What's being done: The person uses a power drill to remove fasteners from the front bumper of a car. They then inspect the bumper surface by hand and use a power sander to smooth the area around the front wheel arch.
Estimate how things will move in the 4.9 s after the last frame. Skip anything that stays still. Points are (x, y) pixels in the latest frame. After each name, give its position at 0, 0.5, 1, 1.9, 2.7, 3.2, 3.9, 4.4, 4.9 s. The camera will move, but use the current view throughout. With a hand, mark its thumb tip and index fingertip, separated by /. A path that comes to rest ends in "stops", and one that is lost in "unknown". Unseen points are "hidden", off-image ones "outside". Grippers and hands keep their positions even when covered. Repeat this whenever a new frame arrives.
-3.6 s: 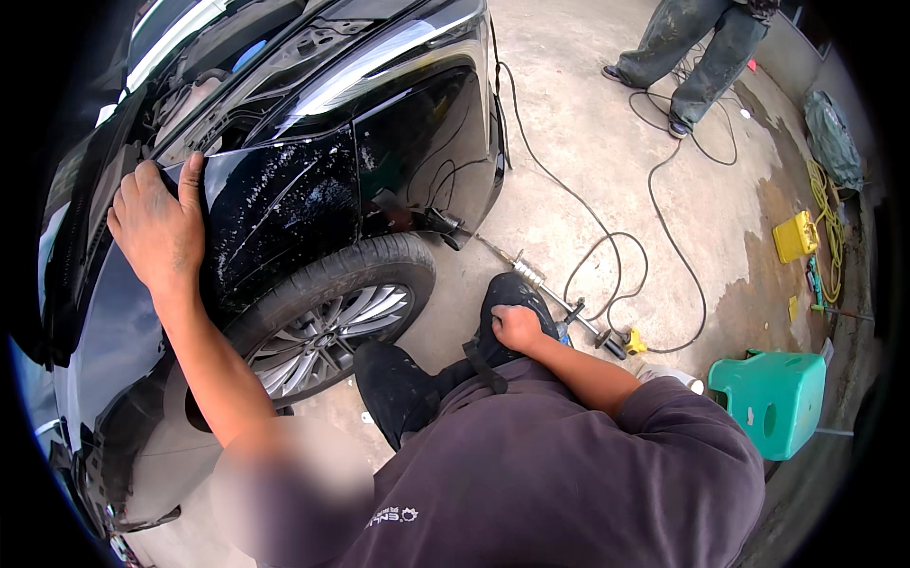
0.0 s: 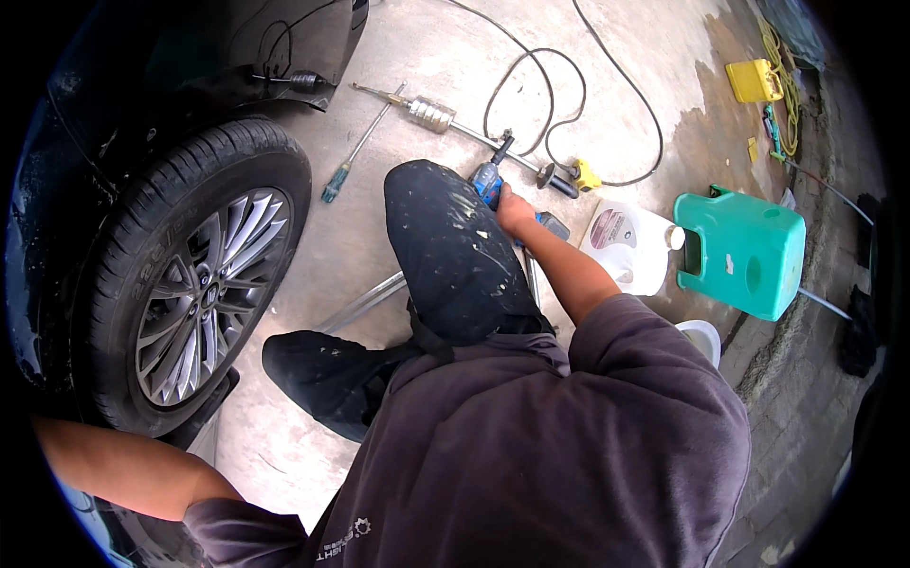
blue cordless drill: (512, 203) (490, 200) stops
corded disc sander with grey metal head: hidden hidden hidden hidden hidden hidden (781, 127) (595, 273) (422, 416)
right hand: (492, 210)/(505, 191) (548, 174)/(554, 169) (472, 96)/(479, 92) unknown

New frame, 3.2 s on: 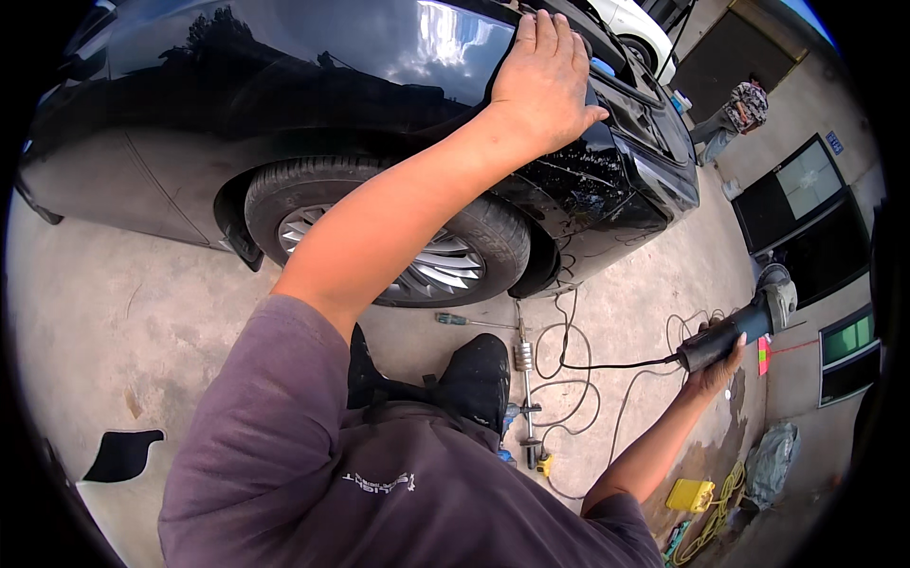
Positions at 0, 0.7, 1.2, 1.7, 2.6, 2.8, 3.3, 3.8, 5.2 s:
corded disc sander with grey metal head: (739, 324) (686, 421) (611, 432) (584, 408) (513, 345) (512, 352) (489, 294) (428, 233) (502, 261)
left hand: (598, 103)/(577, 30) (427, 175)/(398, 95) (375, 229)/(307, 190) (540, 238)/(571, 173) (474, 384)/(467, 348) (473, 382)/(468, 349) (450, 362)/(458, 316) (444, 321)/(444, 272) (463, 320)/(462, 275)
right hand: (741, 334)/(733, 320) (655, 425)/(691, 398) (596, 450)/(627, 406) (549, 440)/(577, 380) (530, 334)/(522, 335) (537, 338)/(518, 341) (451, 311)/(479, 292) (413, 271)/(448, 237) (470, 279)/(495, 258)

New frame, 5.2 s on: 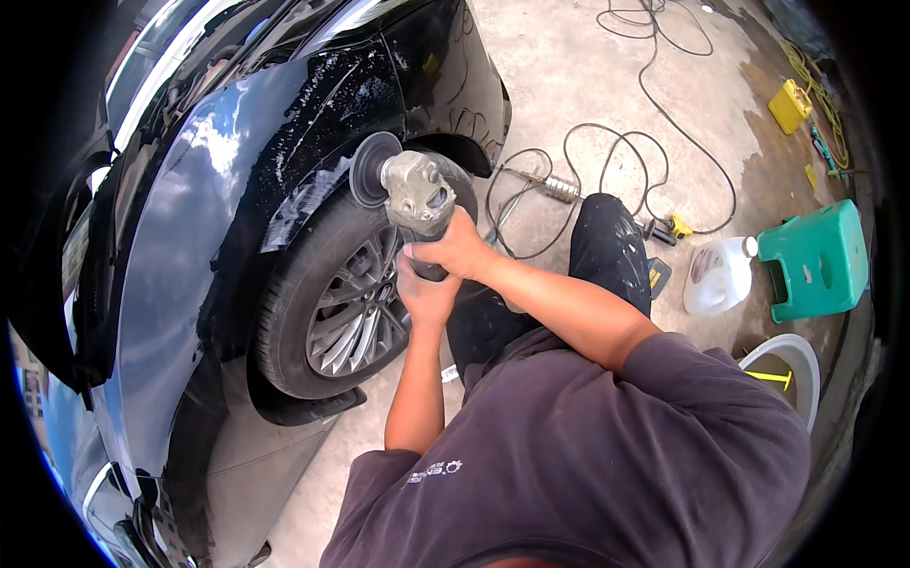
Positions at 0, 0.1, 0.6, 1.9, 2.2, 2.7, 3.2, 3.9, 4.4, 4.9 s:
corded disc sander with grey metal head: (414, 202) (420, 199) (440, 185) (378, 201) (429, 167) (361, 237) (401, 212) (389, 239) (352, 265) (383, 225)
left hand: (460, 261)/(417, 242) (464, 261)/(423, 242) (470, 255)/(433, 236) (490, 250)/(448, 228) (515, 257)/(467, 232) (482, 260)/(443, 237) (457, 271)/(418, 245) (444, 288)/(407, 270) (433, 287)/(398, 266) (472, 285)/(433, 262)
right hand: (410, 248)/(404, 211) (413, 248)/(410, 213) (426, 229)/(423, 199) (401, 240)/(400, 200) (415, 231)/(418, 204) (386, 273)/(377, 218) (380, 272)/(380, 228) (377, 296)/(373, 259) (369, 302)/(357, 252) (390, 280)/(392, 232)

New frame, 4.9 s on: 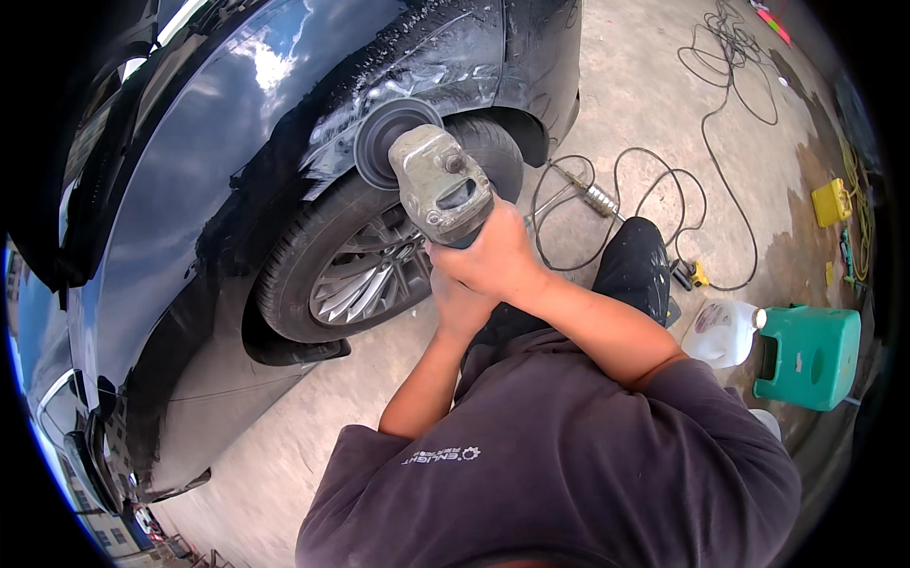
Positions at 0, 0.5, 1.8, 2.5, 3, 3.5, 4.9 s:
corded disc sander with grey metal head: (438, 187) (435, 196) (395, 208) (468, 181) (508, 143) (554, 67) (456, 123)
left hand: (508, 274)/(475, 239) (515, 285)/(477, 249) (492, 255)/(454, 225) (529, 250)/(488, 214) (552, 232)/(510, 196) (619, 169)/(574, 148) (546, 238)/(496, 208)
right hand: (434, 248)/(449, 198) (438, 253)/(450, 202) (424, 247)/(425, 193) (474, 221)/(483, 179) (498, 189)/(504, 157) (552, 111)/(552, 104) (447, 200)/(445, 150)

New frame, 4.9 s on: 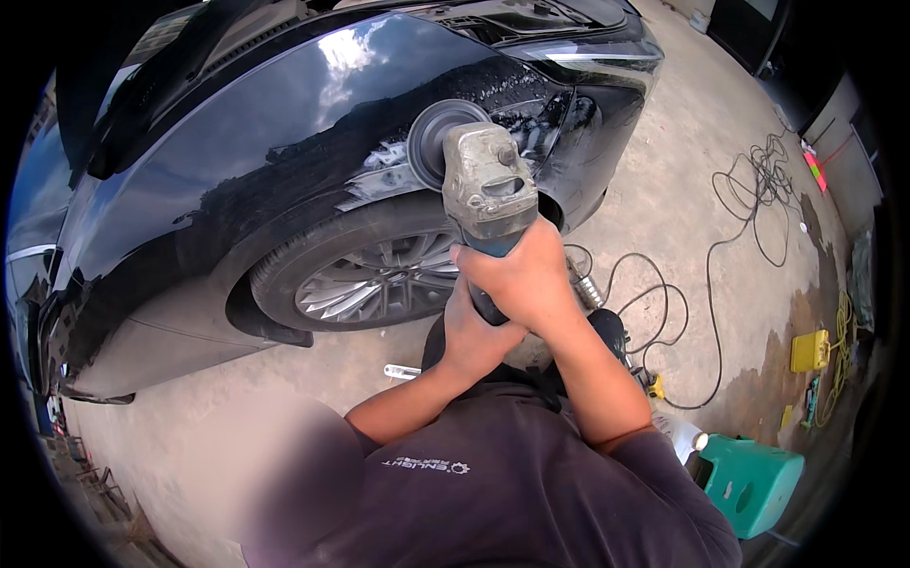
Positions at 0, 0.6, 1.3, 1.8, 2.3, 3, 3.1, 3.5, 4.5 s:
corded disc sander with grey metal head: (486, 192) (435, 187) (506, 149) (519, 156) (524, 172) (558, 175) (525, 191) (560, 183) (571, 204)
left hand: (525, 314)/(492, 274) (532, 306)/(509, 273) (565, 284)/(532, 243) (576, 286)/(551, 252) (581, 291)/(551, 251) (590, 296)/(551, 249) (587, 300)/(551, 254) stops
right hand: (456, 257)/(469, 213) (447, 254)/(461, 206) (505, 209)/(514, 173) (523, 219)/(528, 182) (526, 226)/(530, 189) (537, 233)/(542, 202) (532, 241)/(535, 206) (544, 241)/(546, 208) (550, 242)/(555, 222)

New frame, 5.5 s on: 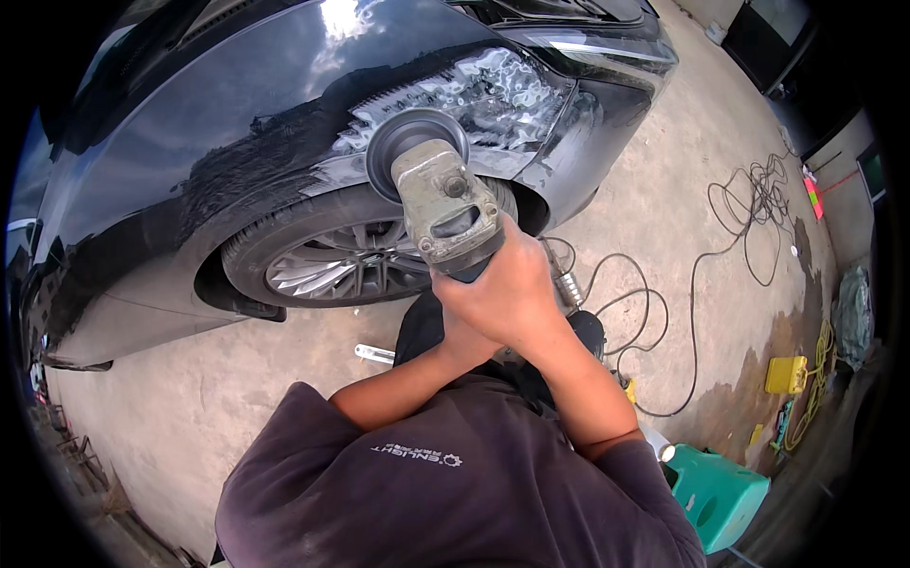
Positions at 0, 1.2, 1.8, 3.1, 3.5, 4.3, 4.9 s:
corded disc sander with grey metal head: (445, 209) (431, 163) (483, 130) (494, 106) (535, 148) (565, 163) (554, 220)
left hand: (535, 324)/(511, 273) (528, 314)/(497, 246) (563, 290)/(528, 225) (556, 279)/(525, 233) (558, 297)/(531, 254) (582, 306)/(556, 262) (552, 327)/(530, 281)
right hand: (459, 260)/(479, 225) (423, 238)/(447, 191) (450, 197)/(471, 156) (481, 185)/(502, 166) (507, 206)/(522, 191) (541, 215)/(550, 208) (528, 254)/(538, 237)

